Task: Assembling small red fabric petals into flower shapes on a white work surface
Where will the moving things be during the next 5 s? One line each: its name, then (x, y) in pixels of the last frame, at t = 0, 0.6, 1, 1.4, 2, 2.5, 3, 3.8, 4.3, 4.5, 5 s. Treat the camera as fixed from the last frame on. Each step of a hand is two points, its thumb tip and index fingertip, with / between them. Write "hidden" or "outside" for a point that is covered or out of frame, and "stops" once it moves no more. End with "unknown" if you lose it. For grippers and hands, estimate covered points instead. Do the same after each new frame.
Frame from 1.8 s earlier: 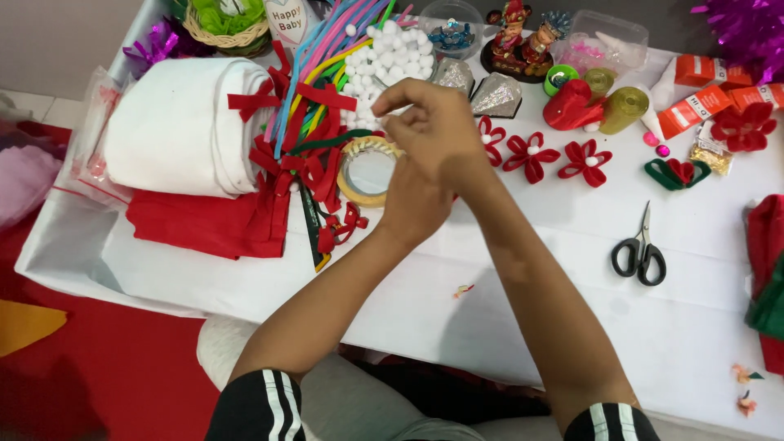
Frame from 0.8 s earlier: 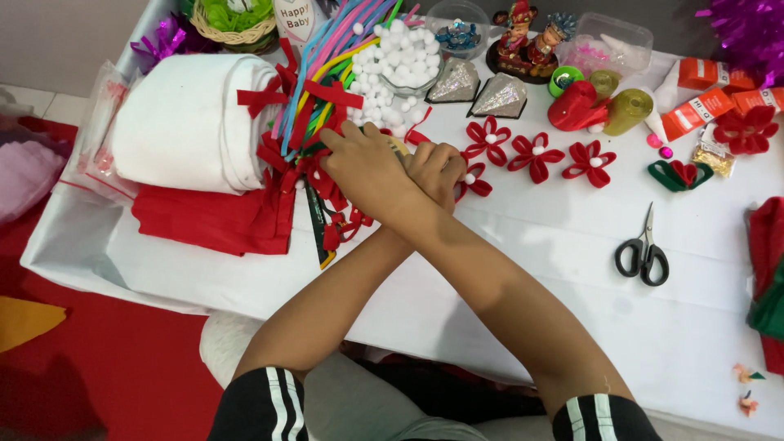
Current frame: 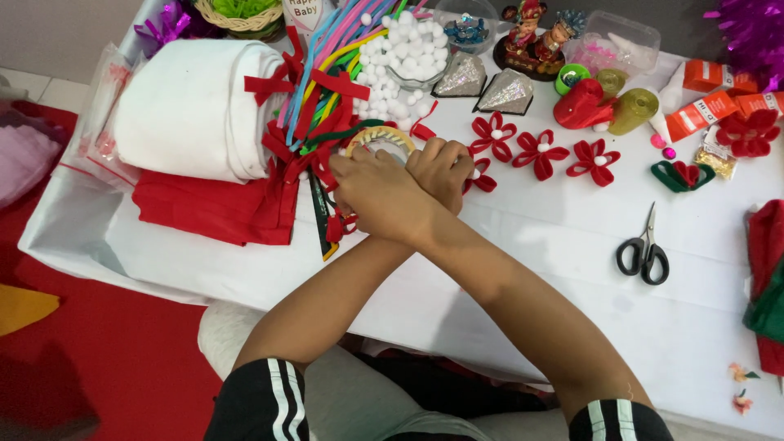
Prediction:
red felt petal loop: (389, 209) (468, 209) (527, 209) (523, 218) (525, 220) (525, 220) (528, 220) (514, 230) stops
red felt petal loop: (347, 224) (347, 224) (347, 224) (347, 224) (329, 225) (428, 219) (570, 223) (580, 215) stops
left hand: (466, 162)/(464, 176) (466, 163)/(466, 175) (459, 167)/(461, 178) (460, 170)/(460, 178) (462, 172)/(463, 178) (467, 174)/(464, 184) (497, 218)/(520, 211) (506, 225)/(511, 222) (509, 228)/(511, 225) (510, 231)/(512, 227) (514, 237)/(512, 221)
right hand: (362, 218)/(355, 214) (369, 182)/(371, 178) (541, 221)/(547, 223) (535, 228)/(541, 221) (326, 232)/(325, 209) (393, 223)/(400, 218) (550, 230)/(547, 222) (547, 226)/(546, 220) (536, 231)/(535, 227) (534, 232)/(532, 229) (537, 235)/(537, 225)

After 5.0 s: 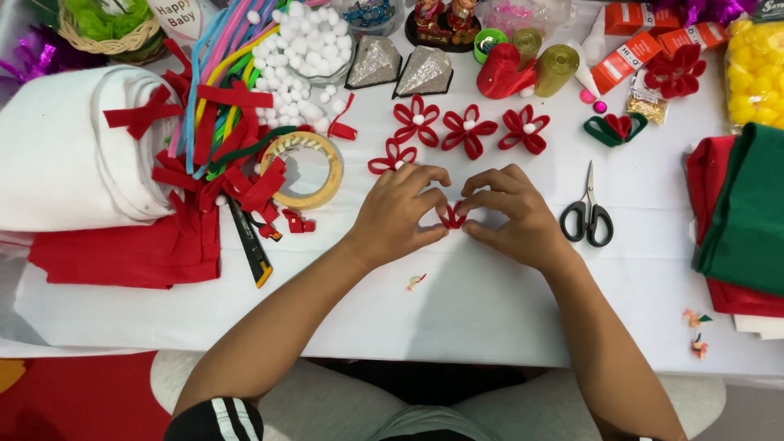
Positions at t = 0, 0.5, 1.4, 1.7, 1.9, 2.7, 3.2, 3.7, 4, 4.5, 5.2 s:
left hand: (444, 227)/(437, 212) (451, 217)/(435, 211) (441, 218)/(431, 211) (441, 214)/(429, 209) (434, 213)/(427, 207) (445, 217)/(439, 214) (448, 216)/(438, 217) (439, 219)/(431, 210) (440, 212)/(436, 213) (429, 208)/(435, 203) (418, 198)/(431, 201)
right hand: (466, 221)/(463, 211) (455, 218)/(459, 214) (456, 216)/(455, 200) (455, 213)/(458, 199) (463, 210)/(464, 199) (456, 212)/(459, 210) (453, 213)/(457, 213) (466, 206)/(466, 200) stops

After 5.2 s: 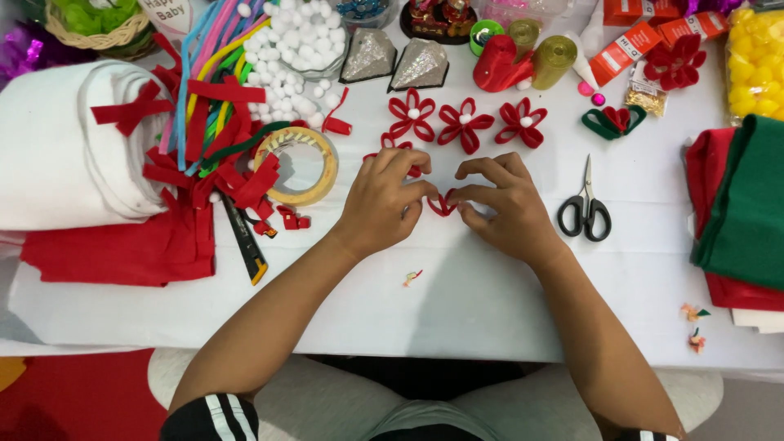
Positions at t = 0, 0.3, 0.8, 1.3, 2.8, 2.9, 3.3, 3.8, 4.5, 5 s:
red felt strip: (257, 183) (257, 183) (257, 183) (238, 209) (361, 172) (374, 169) (460, 181) (448, 188) (433, 192) (438, 192)
left hand: (416, 195)/(429, 198) (417, 196)/(431, 198) (422, 242)/(451, 165) (434, 201)/(445, 184) (426, 201)/(422, 185) (427, 201)/(422, 181) (430, 192)/(422, 171) (435, 203)/(441, 198) (431, 191)/(426, 186) (442, 206)/(432, 170)
right hand: (460, 200)/(454, 198) (476, 200)/(455, 194) (338, 176)/(325, 169) (254, 212)/(241, 201) (362, 161)/(378, 157) (374, 161)/(391, 157) (469, 174)/(485, 171) (449, 180)/(456, 173) (444, 191)/(433, 190) (443, 187)/(441, 183)

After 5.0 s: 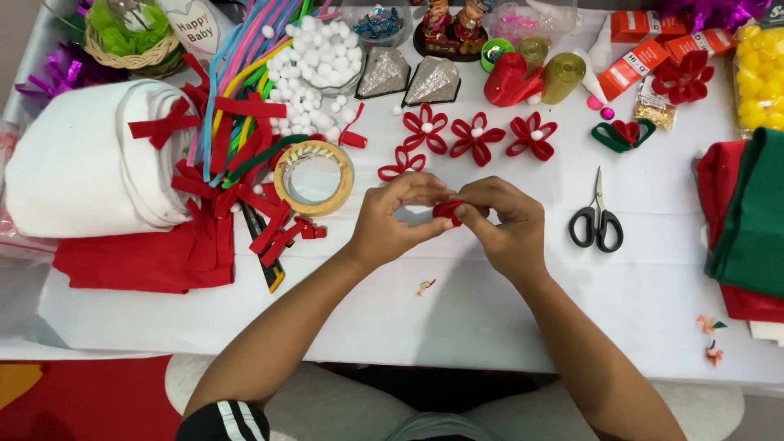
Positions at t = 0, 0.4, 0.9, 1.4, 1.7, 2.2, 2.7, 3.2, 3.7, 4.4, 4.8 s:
red felt strip: (451, 209) (445, 205) (446, 209) (451, 206) (450, 206) (456, 203) (448, 207) (404, 190) (434, 192) stops
left hand: (455, 223)/(444, 188) (448, 213)/(443, 189) (450, 214)/(449, 195) (452, 215)/(454, 193) (445, 210)/(445, 187) (446, 208)/(451, 189) (449, 216)/(445, 188) (425, 196)/(425, 169) (438, 183)/(430, 185) (431, 194)/(425, 172) (422, 196)/(419, 180)
right hand: (455, 205)/(453, 201) (453, 208)/(453, 195) (449, 206)/(455, 206) (455, 206)/(463, 203) (458, 205)/(470, 196) (450, 205)/(459, 197) (451, 208)/(458, 208) (400, 173)/(400, 172) (299, 165)/(282, 161) (289, 157)/(283, 161) (280, 146)/(283, 145)

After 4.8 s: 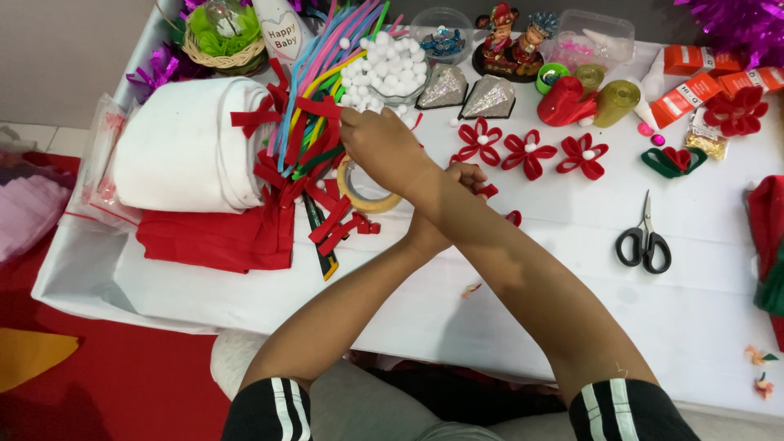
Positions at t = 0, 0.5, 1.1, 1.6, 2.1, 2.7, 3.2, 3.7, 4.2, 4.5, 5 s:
red felt strip: (486, 191) (465, 197) (484, 185) (491, 180) (492, 194) (498, 196) (498, 201) stops
left hand: (476, 200)/(475, 184) (475, 204)/(472, 201) (481, 188)/(489, 174) (490, 183)/(485, 171) (500, 193)/(497, 176) (502, 198)/(500, 181) stops
right hand: (347, 143)/(349, 142) (381, 144)/(378, 139) (519, 186)/(519, 181) (519, 184)/(520, 181) (524, 185)/(520, 183) (524, 192)/(520, 190) (523, 197)/(517, 200) (521, 200)/(518, 204) (521, 202)/(514, 204) (523, 201)/(513, 203) (512, 205)/(512, 199)

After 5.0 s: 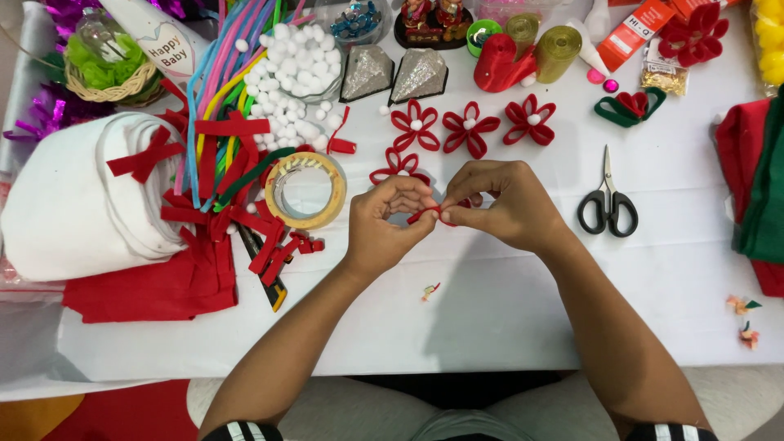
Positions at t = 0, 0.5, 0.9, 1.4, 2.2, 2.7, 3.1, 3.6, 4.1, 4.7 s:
right hand: (441, 213)/(441, 206) (440, 210)/(443, 202) (438, 209)/(441, 201) (458, 188)/(447, 188) (441, 206)/(439, 188) (443, 209)/(439, 194) (441, 208)/(445, 203) (433, 198)/(437, 193) stops

